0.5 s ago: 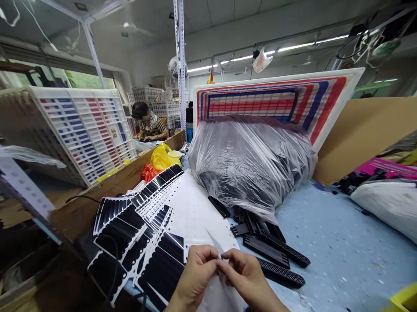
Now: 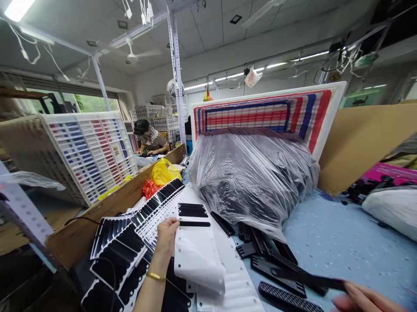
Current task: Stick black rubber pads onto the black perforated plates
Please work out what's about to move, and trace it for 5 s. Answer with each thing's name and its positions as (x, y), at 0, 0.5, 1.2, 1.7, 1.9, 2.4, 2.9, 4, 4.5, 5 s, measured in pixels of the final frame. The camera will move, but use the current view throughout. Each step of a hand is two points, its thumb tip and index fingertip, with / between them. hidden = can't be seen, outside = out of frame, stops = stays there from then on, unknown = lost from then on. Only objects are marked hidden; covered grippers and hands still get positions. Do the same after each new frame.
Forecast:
white backing sheet with black pads: (195, 243) (192, 255) stops
black rubber pad: hidden outside outside outside (320, 309) outside outside stops
black perforated plate: (289, 300) (289, 300) (289, 300) (289, 300) (289, 300) outside outside stops
left hand: (184, 222)/(184, 225) (216, 249)/(215, 260) (277, 299)/outside outside (262, 295)/(259, 281) outside/(273, 308) outside/(272, 311) (265, 305)/(268, 307) (269, 303)/(268, 309) (269, 298)/(269, 306)

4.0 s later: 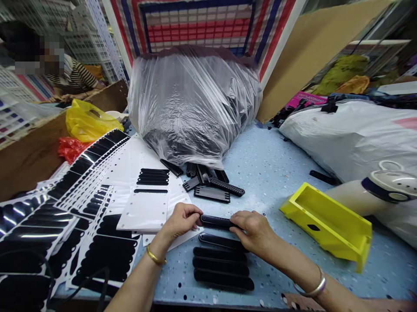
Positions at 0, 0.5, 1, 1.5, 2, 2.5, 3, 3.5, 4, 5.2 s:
right hand: (234, 227)/(232, 229) (234, 227)/(231, 228) (233, 227)/(230, 228) (232, 227)/(228, 226) (231, 228)/(225, 223) (233, 229)/(226, 224) (263, 223)/(257, 222) (239, 227)/(239, 221) (240, 214)/(250, 231) (229, 211)/(241, 227)

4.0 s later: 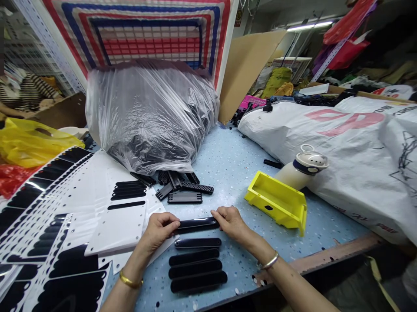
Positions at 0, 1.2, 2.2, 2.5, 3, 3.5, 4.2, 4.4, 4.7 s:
black rubber pad: (197, 224) (194, 224) (188, 230) (189, 234) (195, 235) (198, 227) (246, 258) hidden hidden
black perforated plate: (197, 226) (194, 226) (190, 231) (191, 236) (195, 238) (199, 229) (246, 259) outside outside
black plate with glossy pad: (198, 244) (198, 244) (198, 244) (192, 245) (196, 246) (199, 237) (241, 264) outside outside
bunch of three padded black plates: (197, 270) (197, 270) (197, 270) (197, 270) (197, 270) (197, 272) (141, 306) outside outside
left hand: (181, 223)/(179, 226) (179, 222)/(179, 226) (174, 226)/(175, 231) (159, 251)/(157, 266) outside (185, 287)/(179, 262) (159, 304)/(158, 277) outside outside
right hand: (210, 210)/(221, 224) (201, 210)/(214, 222) (185, 222)/(191, 229) (191, 277)/(191, 243) (216, 229)/(211, 219) (223, 237)/(215, 233) (237, 268)/(236, 257) outside outside

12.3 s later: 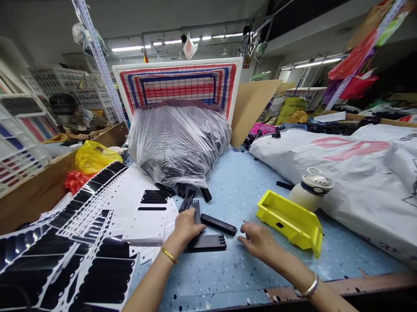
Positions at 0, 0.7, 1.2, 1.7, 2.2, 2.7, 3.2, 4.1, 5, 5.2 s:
black perforated plate: (207, 244) (213, 252) (220, 237) (219, 247) (212, 260) (212, 260) (212, 260) (214, 265) (217, 264) (218, 266)
black perforated plate: (218, 224) (218, 224) (218, 225) (217, 237) (210, 250) (210, 250) (210, 250) (213, 254) (216, 255) (217, 256)
black perforated plate: (196, 213) (195, 212) (195, 212) (195, 212) (195, 212) (204, 220) (210, 224) (212, 244) (215, 245) (216, 246)
left hand: (201, 225)/(196, 216) (192, 259)/(196, 248) (198, 235)/(204, 221) (201, 253)/(202, 248) (191, 229)/(188, 223) (192, 230)/(196, 217) (198, 239)/(207, 221) (201, 259)/(198, 234) (202, 265)/(200, 241) (203, 266)/(200, 241)
right hand: (240, 239)/(238, 237) (231, 261)/(228, 255) (236, 249)/(233, 237) (249, 241)/(253, 240) (269, 237)/(269, 243) (268, 240)/(263, 239) (221, 215)/(217, 212) (229, 235)/(228, 245) (208, 201)/(213, 202) (211, 205)/(214, 206)

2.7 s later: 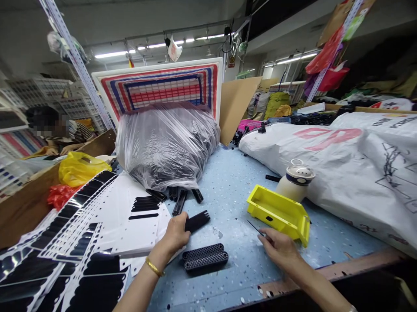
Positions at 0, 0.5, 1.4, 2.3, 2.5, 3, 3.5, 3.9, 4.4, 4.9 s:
black perforated plate: (203, 251) (203, 251) (206, 256) (209, 256) (210, 257) (209, 256) stops
black perforated plate: (196, 222) (202, 225) (204, 245) (207, 246) (209, 247) (207, 247) stops
black perforated plate: (197, 195) (197, 195) (197, 195) (198, 195) (201, 199) (209, 222) (200, 225) (199, 229) (199, 239) (204, 240)
left hand: (185, 233)/(188, 220) (191, 242)/(200, 222) (194, 263)/(190, 237) (196, 269)/(192, 244) (197, 270)/(192, 244) (198, 267)/(192, 243) (200, 267)/(194, 243) (189, 272)/(182, 238) (181, 245)/(191, 233) (184, 215)/(182, 213)
right hand: (259, 234)/(255, 234) (213, 214)/(209, 212) (220, 234)/(221, 245) (200, 202)/(205, 202) (203, 205)/(206, 206) (216, 223)/(216, 229) (202, 229)/(207, 229) (204, 233)/(201, 227) (205, 233)/(206, 241) (219, 227)/(218, 235)

